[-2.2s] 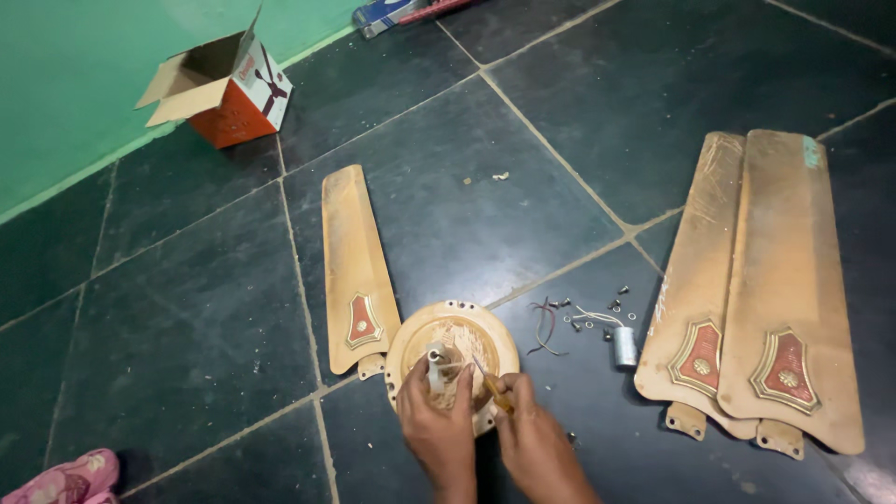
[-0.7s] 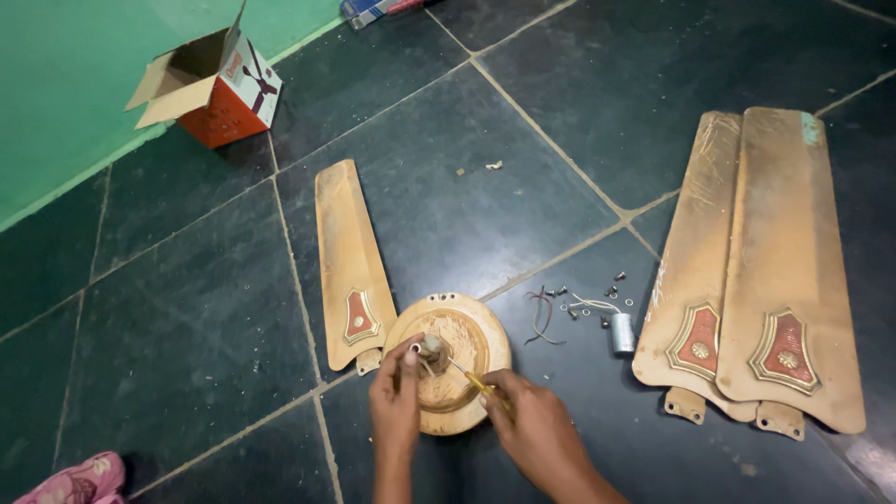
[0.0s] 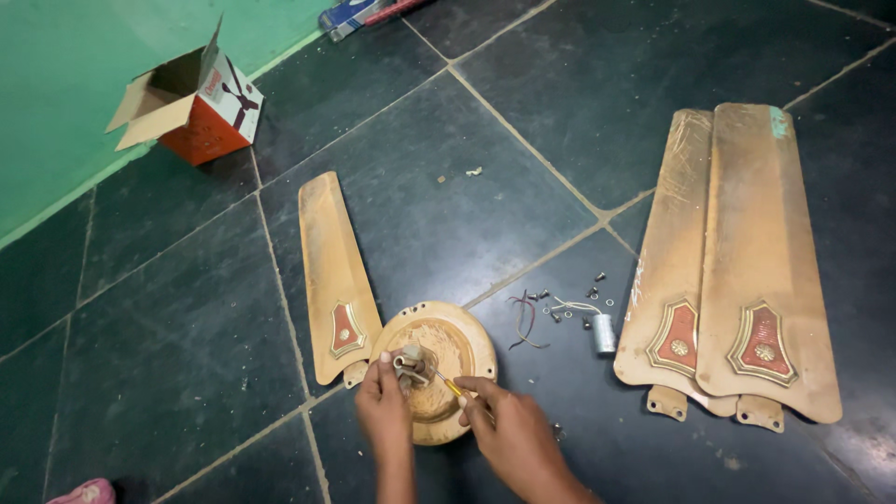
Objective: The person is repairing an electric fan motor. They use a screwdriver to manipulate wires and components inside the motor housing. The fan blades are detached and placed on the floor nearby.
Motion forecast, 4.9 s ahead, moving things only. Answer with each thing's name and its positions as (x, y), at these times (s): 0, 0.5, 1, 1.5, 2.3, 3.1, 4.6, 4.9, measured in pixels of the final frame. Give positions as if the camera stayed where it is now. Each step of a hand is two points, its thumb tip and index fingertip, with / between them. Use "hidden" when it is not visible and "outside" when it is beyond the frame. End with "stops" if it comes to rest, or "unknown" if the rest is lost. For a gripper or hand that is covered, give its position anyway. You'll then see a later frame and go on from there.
yellow-handled screwdriver: (459, 393) (447, 400) (456, 401) (456, 407) (469, 390) (453, 366) (433, 384) (439, 381)
left hand: (384, 356)/(401, 354) (384, 352)/(406, 351) (394, 359)/(413, 356) (393, 361)/(414, 360) (381, 325)/(399, 344) (404, 316)/(414, 332) (406, 365)/(427, 357) (406, 365)/(426, 357)
right hand: (466, 400)/(456, 378) (457, 413)/(449, 390) (457, 413)/(450, 383) (465, 402)/(454, 408) (470, 406)/(461, 369) (464, 398)/(450, 356) (451, 392)/(457, 378) (455, 394)/(461, 381)

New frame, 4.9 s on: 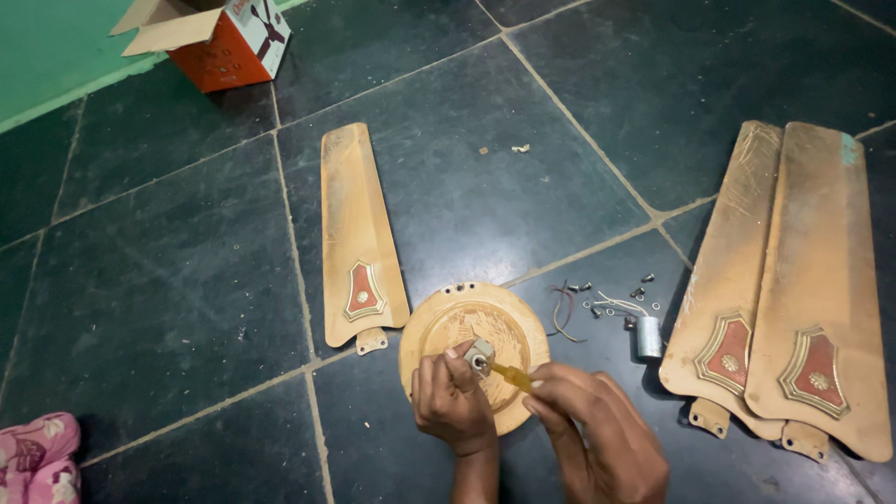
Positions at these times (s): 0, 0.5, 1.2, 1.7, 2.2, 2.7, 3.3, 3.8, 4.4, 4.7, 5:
yellow-handled screwdriver: (515, 377) (505, 380) (558, 346) (569, 353) (561, 361) (555, 375) (523, 380) (520, 381) (509, 391) (540, 357) (590, 354)
left hand: (449, 349)/(467, 343) (448, 351)/(464, 343) (447, 353)/(467, 348) (490, 314)/(437, 318) (484, 331)/(471, 309) (512, 358)/(511, 330) (515, 362)/(513, 330) (517, 357)/(513, 329) (518, 351)/(515, 327) (525, 355)/(519, 324) (521, 358)/(520, 328)
right hand: (530, 394)/(544, 381) (512, 398)/(525, 382) (578, 368)/(586, 341) (587, 369)/(588, 339) (573, 376)/(589, 354) (562, 389)/(580, 356) (528, 397)/(537, 357) (531, 396)/(518, 354) (532, 408)/(504, 360) (557, 367)/(547, 335) (608, 364)/(603, 328)

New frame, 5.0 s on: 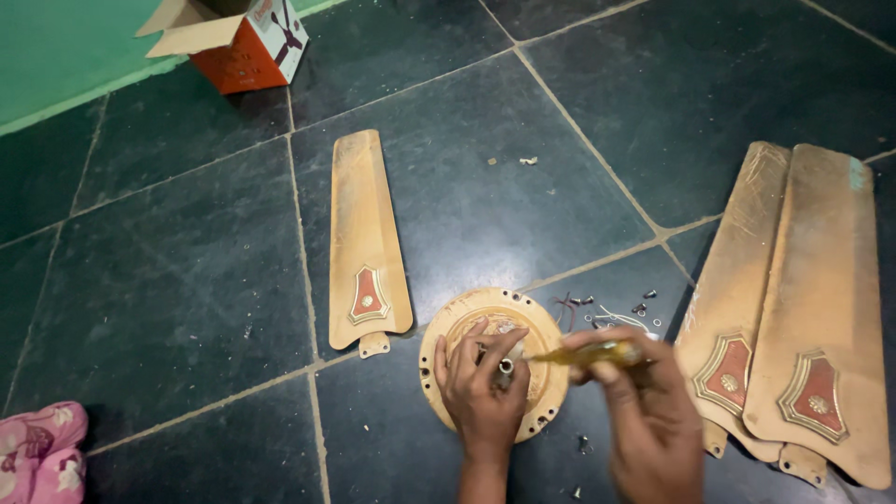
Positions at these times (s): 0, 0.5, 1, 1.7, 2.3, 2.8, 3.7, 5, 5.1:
yellow-handled screwdriver: (588, 356) (572, 363) (559, 368) (530, 375) (521, 381) (501, 393) (560, 384) (605, 348) (615, 346)
left hand: (521, 361)/(521, 332) (521, 365)/(518, 333) (519, 363)/(518, 333) (521, 359)/(518, 332) (522, 358)/(519, 330) (521, 361)/(516, 332) (520, 364)/(513, 334) (515, 359)/(510, 333) (503, 353)/(499, 326)
right hand: (605, 366)/(601, 332) (595, 373)/(587, 343) (571, 379)/(575, 347) (543, 391)/(535, 355) (536, 391)/(527, 357) (519, 411)/(505, 372) (556, 392)/(574, 361) (619, 355)/(635, 334) (630, 351)/(645, 330)

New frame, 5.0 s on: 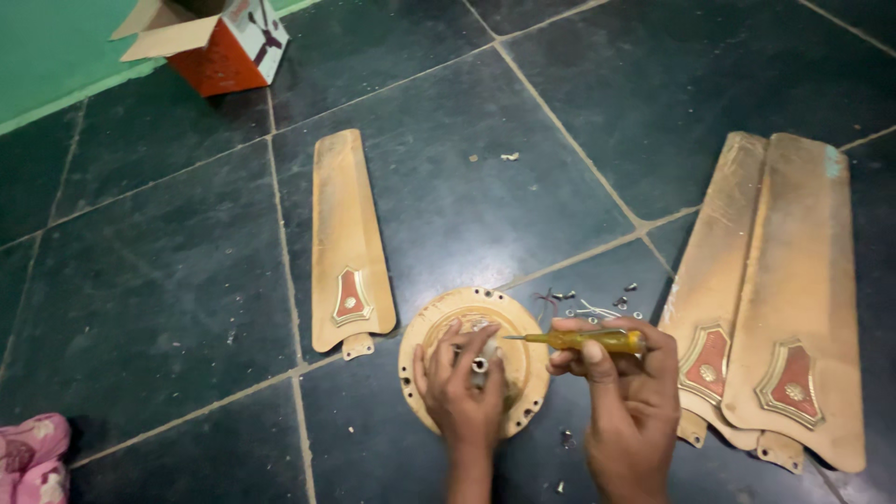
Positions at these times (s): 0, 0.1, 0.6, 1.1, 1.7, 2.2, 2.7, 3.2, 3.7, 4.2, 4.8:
round beige fan motor housing: (475, 364) (472, 361) (459, 361) (465, 356) (459, 360) stops
yellow-handled screwdriver: (580, 340) (589, 338) (685, 318) (652, 328) (620, 326) (610, 326) (565, 341) (565, 338) (747, 305) (787, 297) (708, 305)
left hand: (497, 353)/(491, 328) (484, 349)/(480, 321) (463, 339)/(445, 299) (498, 387)/(423, 387) (482, 386)/(407, 365) (436, 363)/(430, 338) (438, 368)/(433, 339) (438, 376)/(435, 344) (453, 380)/(410, 359) (570, 338)/(549, 315) (550, 316)/(542, 316)
right hand: (593, 347)/(609, 326) (604, 343)/(619, 322) (717, 327)/(733, 311) (675, 334)/(691, 326) (642, 329)/(653, 319) (633, 323)/(642, 316) (558, 346)/(565, 326) (553, 337)/(558, 328) (801, 314)/(777, 288) (844, 322)/(816, 300) (758, 317)/(736, 308)

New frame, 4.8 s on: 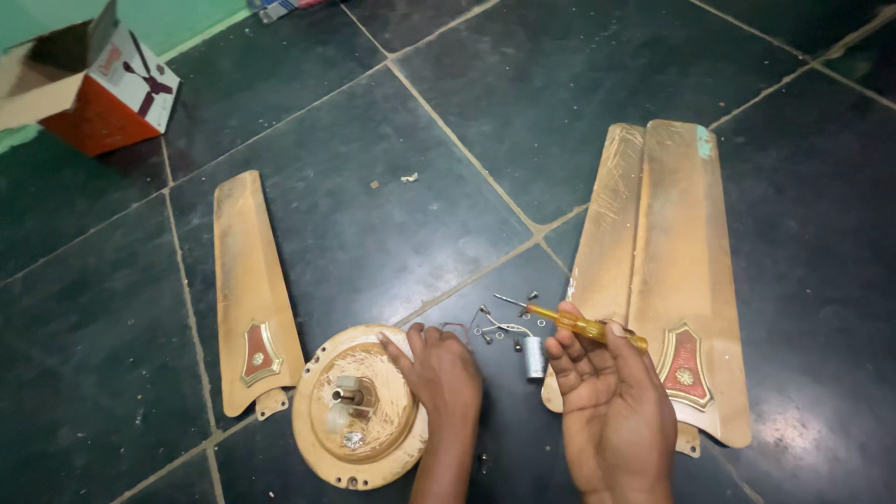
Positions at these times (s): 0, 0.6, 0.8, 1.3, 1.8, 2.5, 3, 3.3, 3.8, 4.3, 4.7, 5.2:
yellow-handled screwdriver: (575, 323) (438, 361) (459, 364) (471, 404) (476, 407) (466, 405) (495, 387) (486, 390) (464, 404) (459, 408) (452, 410) (435, 421)
bunch of thin red, black and yellow wires: (452, 329) (330, 343) (306, 355) (367, 363) (410, 351) (413, 384) (443, 372) (438, 379) (415, 403) (405, 412) (391, 409) (379, 401)
left hand: (457, 343)/(452, 343) (328, 354)/(323, 333) (306, 362)/(313, 350) (383, 371)/(391, 353) (395, 365)/(407, 343) (382, 385)/(379, 359) (392, 404)/(341, 365) (418, 396)/(416, 380) (372, 392)/(378, 380) (355, 390)/(355, 381) (341, 397)/(341, 385) (356, 394)/(363, 388)
right hand: (620, 330)/(602, 323) (478, 357)/(457, 338) (477, 360)/(482, 344) (451, 387)/(447, 383) (448, 384)/(445, 401) (443, 389)/(447, 392) (452, 380)/(459, 379) (446, 386)/(448, 382) (425, 404)/(425, 396) (417, 422)/(427, 417) (414, 421)/(418, 418) (403, 426)/(402, 413)

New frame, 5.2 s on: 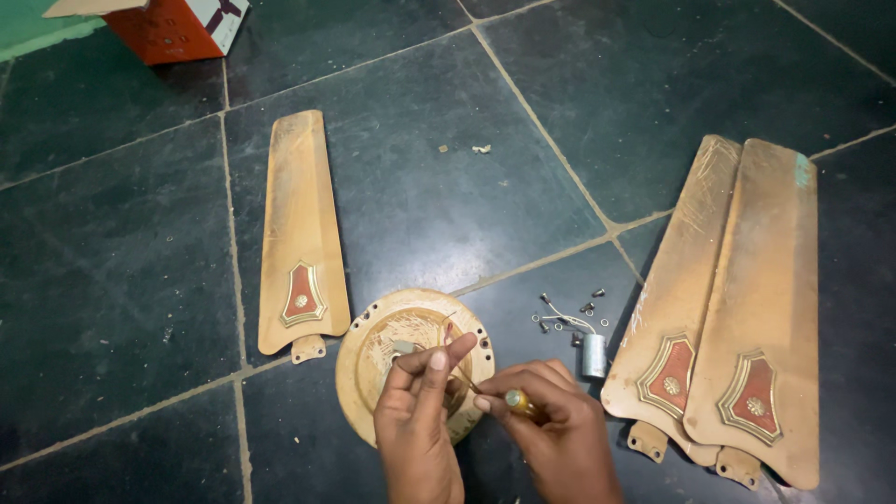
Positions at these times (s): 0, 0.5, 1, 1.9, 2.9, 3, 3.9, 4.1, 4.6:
yellow-handled screwdriver: (521, 405) (565, 393) (572, 407) (591, 397) (559, 402) (549, 420) (654, 383) (671, 388) (659, 388)
bunch of thin red, black and yellow wires: (462, 372) (468, 376) (515, 385) (521, 387) (511, 402) (509, 395) (579, 386) (552, 354) (576, 228)
left hand: (436, 360)/(440, 356) (442, 374)/(448, 368) (499, 394)/(497, 388) (510, 386)/(506, 379) (495, 417)/(492, 399) (493, 404)/(492, 384) (566, 391)/(569, 387) (549, 356)/(550, 356) (542, 205)/(517, 191)
right hand: (484, 404)/(486, 390) (515, 374)/(522, 351) (557, 362)/(538, 372) (548, 368)/(537, 369) (525, 385)/(527, 386) (529, 387)/(536, 385) (615, 340)/(602, 341) (658, 334)/(654, 311) (674, 340)/(659, 315)

